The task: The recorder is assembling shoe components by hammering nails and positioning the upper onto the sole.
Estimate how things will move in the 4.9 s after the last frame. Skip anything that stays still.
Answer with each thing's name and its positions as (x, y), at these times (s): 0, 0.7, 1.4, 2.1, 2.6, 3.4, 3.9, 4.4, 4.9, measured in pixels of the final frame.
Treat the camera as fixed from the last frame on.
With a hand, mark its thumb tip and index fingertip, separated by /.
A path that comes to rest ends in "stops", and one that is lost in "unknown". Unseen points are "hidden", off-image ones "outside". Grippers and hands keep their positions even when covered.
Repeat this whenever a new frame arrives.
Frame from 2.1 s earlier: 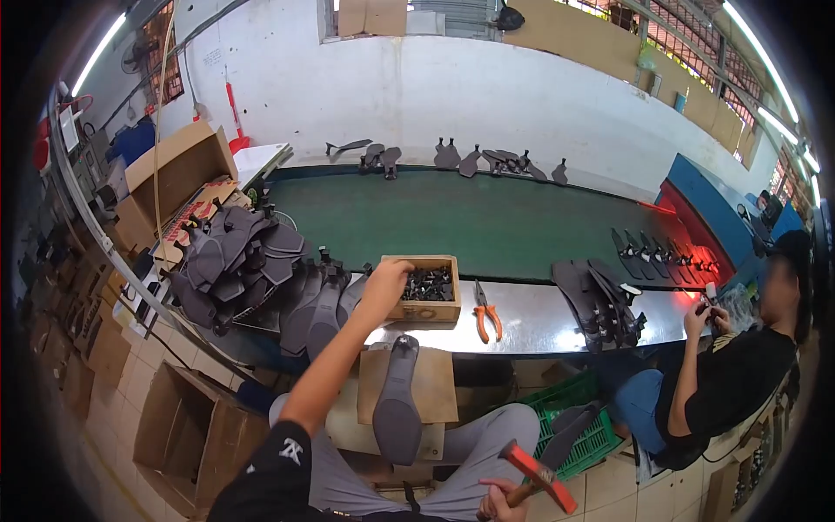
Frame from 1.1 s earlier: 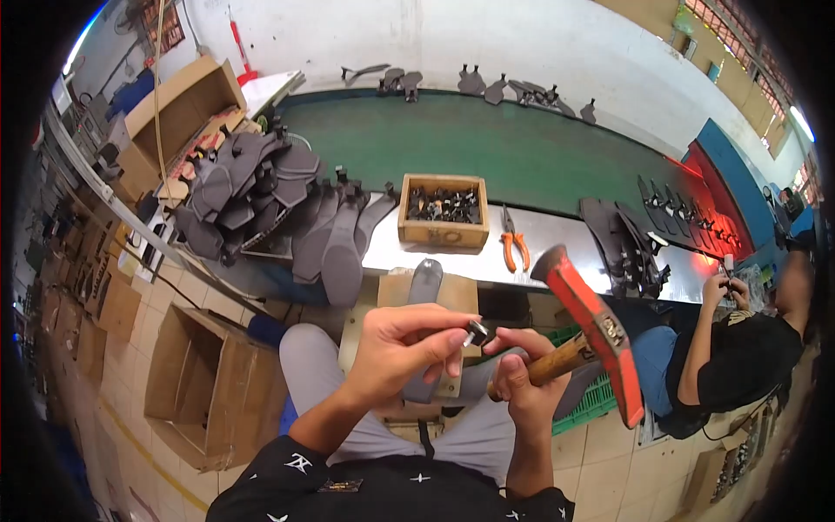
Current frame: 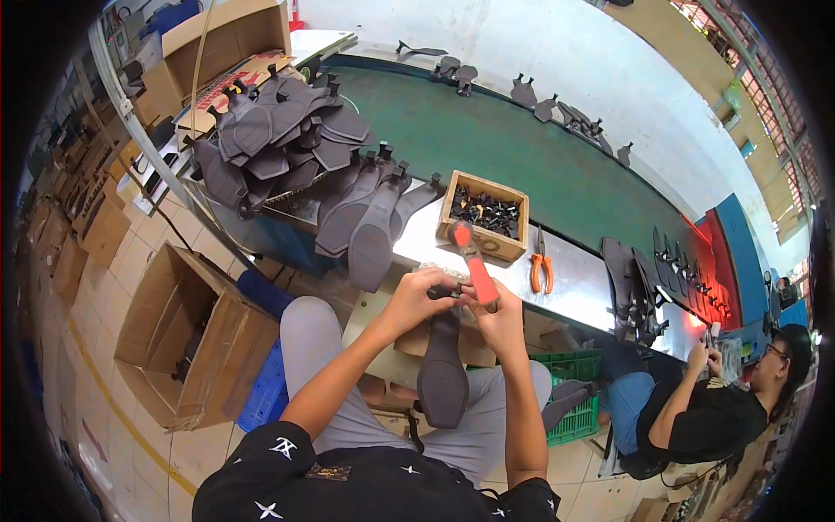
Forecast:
red-headed hammer with wooden handle: (480, 281) (508, 310) (604, 358) (447, 322) (445, 326) (445, 326) (445, 326) (477, 358) (527, 411)
dark gray heeled shoe sole: (442, 359) (443, 363) (442, 359) (430, 457) (417, 480) (373, 236) (362, 228) stops
dark gray heeled shoe sole: hidden hidden hidden hidden hidden (643, 276) (615, 217) (427, 387) (452, 346)
small black heel tip: (451, 291) (457, 293) (453, 293) (463, 400) (479, 449) hidden hidden hidden hidden
left hand: (453, 303)/(453, 285) (456, 306)/(461, 291) (454, 315)/(443, 245) (457, 424)/(467, 428) (456, 470)/(466, 479) (397, 237)/(392, 210) (564, 253)/(577, 196) (473, 319)/(474, 311) (501, 219)/(491, 204)
right hand: (465, 299)/(467, 288) (491, 357)/(502, 327) (538, 395)/(553, 355) (477, 362)/(480, 331) (485, 474)/(474, 441) (650, 292)/(666, 291) (616, 224)/(612, 217) (495, 395)/(507, 368) (502, 416)/(495, 416)

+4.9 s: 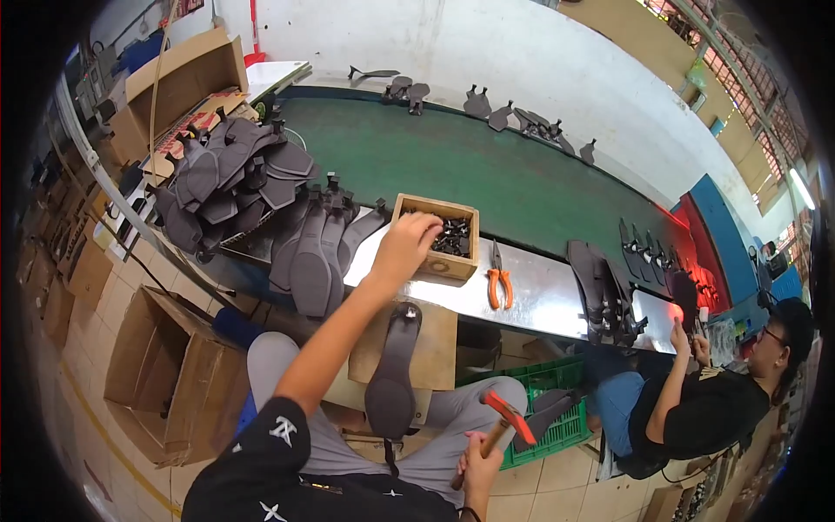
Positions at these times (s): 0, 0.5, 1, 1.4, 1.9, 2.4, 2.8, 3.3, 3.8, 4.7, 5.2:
red-headed hammer with wooden handle: (501, 427) (507, 397) (523, 373) (499, 344) (433, 298) (401, 324) (441, 331) (460, 339) (456, 350) (413, 364) (413, 364)
dark gray heeled shoe sole: (393, 375) (393, 375) (393, 375) (393, 375) (395, 387) (392, 392) (392, 391) (392, 389) (399, 392) (367, 497) (319, 268)
small black heel tip: hidden (433, 234) (444, 391) (437, 345) (397, 320) (396, 322) (395, 323) (390, 325) (390, 325) (408, 454) hidden
left hand: (444, 238)/(434, 224) (449, 244)/(442, 238) (432, 405)/(441, 358) (414, 341)/(406, 297) (402, 333)/(398, 316) (401, 333)/(401, 315) (407, 334)/(407, 319) (403, 343)/(385, 282) (406, 345)/(402, 304) (407, 476)/(421, 485) (309, 251)/(301, 224)
right hand: (474, 434)/(467, 436) (482, 397)/(478, 390) (451, 400)/(451, 379) (443, 357)/(447, 348) (413, 323)/(413, 311) (412, 341)/(412, 326) (445, 375)/(448, 348) (452, 386)/(467, 348) (451, 392)/(451, 355) (423, 465)/(411, 446) (618, 330)/(617, 330)

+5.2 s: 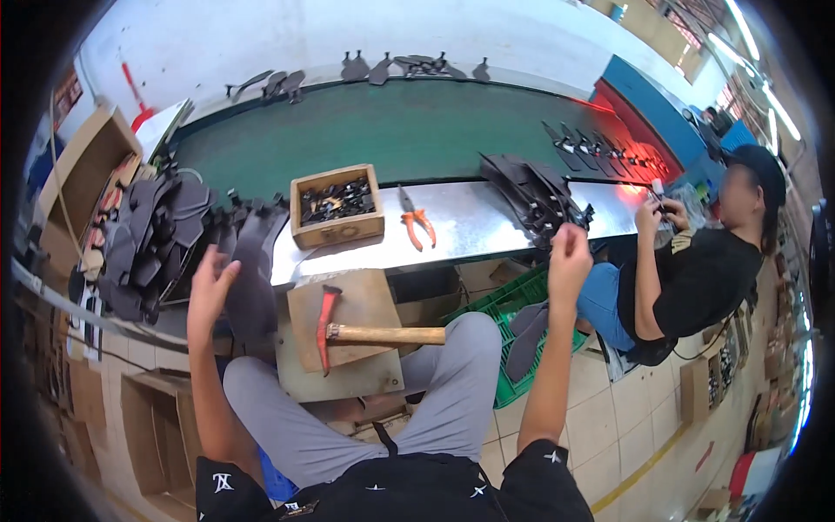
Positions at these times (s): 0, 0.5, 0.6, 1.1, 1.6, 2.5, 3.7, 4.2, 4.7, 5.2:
red-headed hammer with wooden handle: (352, 334) (352, 334) (352, 334) (352, 334) (509, 370) (493, 335) (355, 269) (341, 292) (360, 271) (354, 317)
dark gray heeled shoe sole: hidden (562, 163) (566, 142) (306, 387) (344, 353) (335, 351) (353, 368) stops
small black heel tip: hidden hidden hidden hidden hidden (359, 204) (344, 294) stops
left hand: (234, 267)/(220, 246) (242, 262)/(224, 234) (285, 252)/(268, 211) (314, 309)/(311, 260) (337, 277)/(315, 257) (356, 206)/(359, 198) (345, 309)/(336, 295) (344, 311)/(334, 296) (345, 309)/(344, 294) (346, 310)/(343, 294)
right hand: (562, 229)/(563, 230) (582, 160)/(585, 148) (584, 140)/(580, 122) (345, 319)/(364, 237) (479, 378)/(482, 367) (462, 340)/(455, 336) (349, 298)/(347, 284) (358, 305)/(351, 294) (369, 317)/(367, 282) (369, 353)/(363, 316)

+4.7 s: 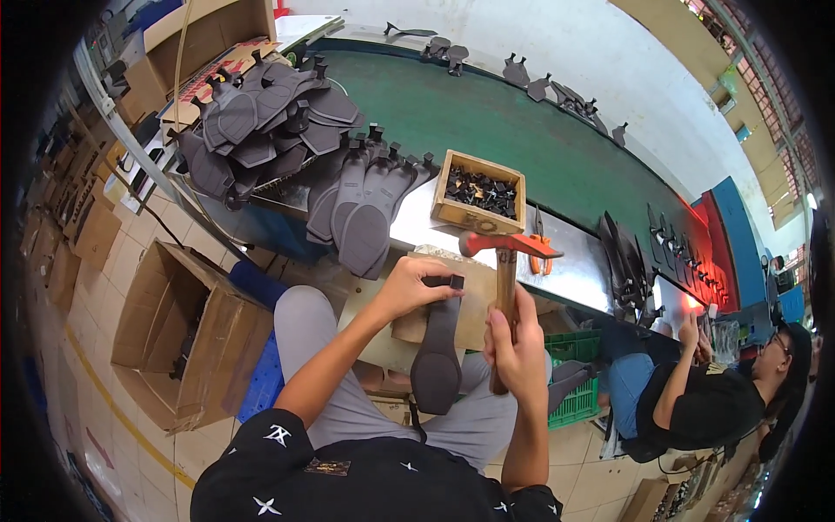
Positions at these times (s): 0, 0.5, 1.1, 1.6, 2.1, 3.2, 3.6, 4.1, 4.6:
red-headed hammer with wooden handle: (506, 271) (482, 310) (574, 325) (485, 292) (454, 312) (454, 312) (454, 312) (538, 408) (538, 395)
dark gray heeled shoe sole: (437, 350) (439, 353) (435, 349) (421, 417) (384, 452) (372, 194) stops
dark gray heeled shoe sole: hidden hidden hidden hidden hidden (628, 248) (406, 284) (432, 327) (432, 327)
small black heel tip: (457, 282) (453, 283) (449, 285) (451, 346) (470, 428) hidden hidden hidden hidden
left hand: (455, 294)/(459, 279) (454, 295)/(456, 278) (447, 309)/(434, 238) (449, 364)/(431, 369) (451, 450)/(460, 459) (438, 224)/(443, 166) (451, 301)/(451, 253) (500, 231)/(497, 209) (493, 177)/(495, 176)
right hand: (494, 316)/(502, 283) (478, 348)/(492, 312) (534, 367)/(552, 325) (489, 330)/(497, 297) (473, 443)/(462, 416) (638, 253)/(636, 256) (463, 346)/(501, 304) (511, 406)/(507, 398) (511, 391)/(513, 382)

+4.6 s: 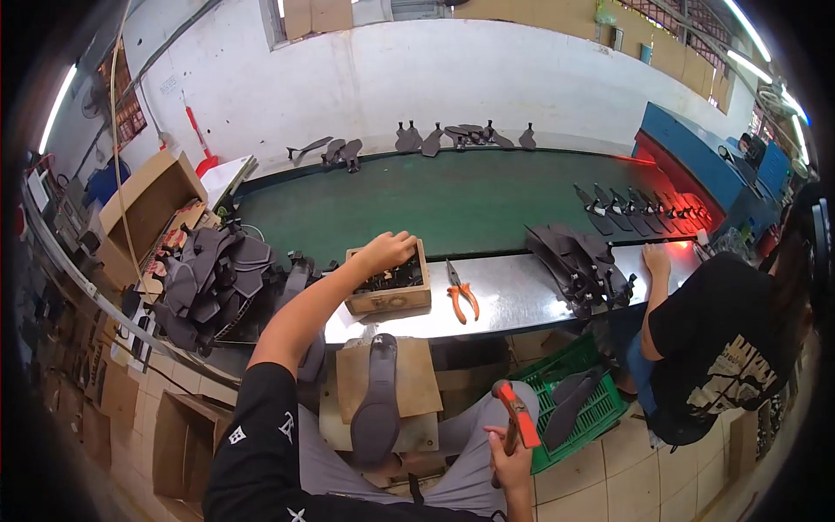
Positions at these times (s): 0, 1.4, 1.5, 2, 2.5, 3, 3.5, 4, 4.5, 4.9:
red-headed hammer with wooden handle: (513, 431) (411, 321) (409, 323) (400, 343) (403, 356) (406, 364) (412, 369) (409, 347) (396, 334) (388, 356)
dark gray heeled shoe sole: (377, 405) (383, 415) (386, 421) (391, 428) (362, 401) (362, 401) (362, 401) (372, 412) (391, 426) (391, 427)
small black heel tip: hidden (390, 347) (386, 355) (385, 373) (388, 405) (383, 408) (382, 415) (381, 386) (382, 363) (383, 363)
left hand: (401, 252)/(403, 250) (395, 362)/(389, 346) (393, 371)/(383, 356) (391, 381)/(385, 368) (373, 401)/(368, 368) (382, 419)/(374, 400) (383, 425)/(367, 400) (380, 389)/(367, 366) (388, 379)/(380, 365) (388, 378)/(381, 359)
right hand: (489, 436)/(489, 427) (398, 350)/(400, 344) (395, 356)/(397, 353) (388, 375)/(389, 371) (394, 404)/(396, 396) (386, 407)/(387, 395) (384, 416)/(388, 403) (387, 389)/(391, 384) (387, 367)/(386, 358) (393, 372)/(394, 364)

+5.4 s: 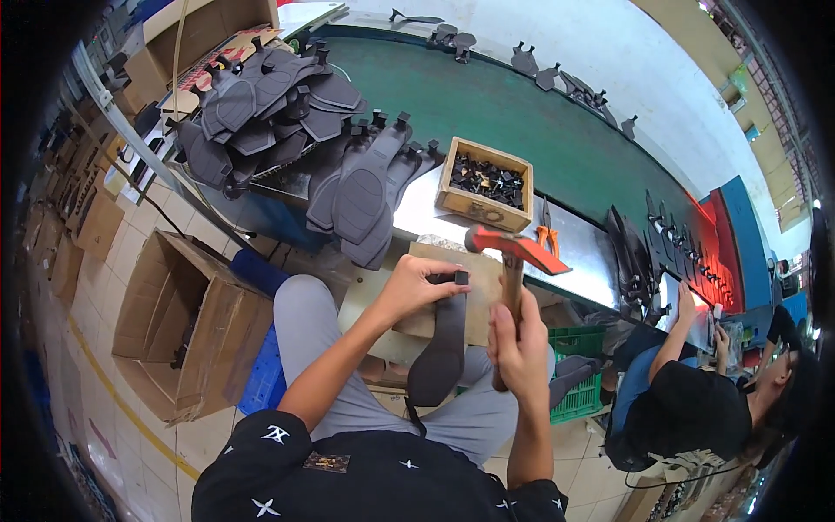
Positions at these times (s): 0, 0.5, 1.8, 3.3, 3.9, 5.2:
red-headed hammer with wooden handle: (513, 271) (495, 297) (455, 311) (469, 316) (469, 316) (506, 354)
dark gray heeled shoe sole: (441, 346) (442, 349) (423, 460) (476, 395) (386, 197) (428, 209)
dark gray heeled shoe sole: hidden hidden hidden hidden (647, 266) (406, 286)
small black heel tip: (461, 277) hidden (466, 394) (530, 339) hidden hidden
left hand: (461, 288)/(461, 270) (464, 288)/(465, 273) (460, 419)/(451, 420) (461, 390)/(477, 375) (376, 170)/(376, 155) (472, 251)/(474, 236)
right hand: (494, 312)/(498, 290) (491, 333)/(498, 305) (475, 340)/(475, 308) (541, 360)/(545, 338) (652, 295)/(664, 296) (502, 384)/(517, 371)

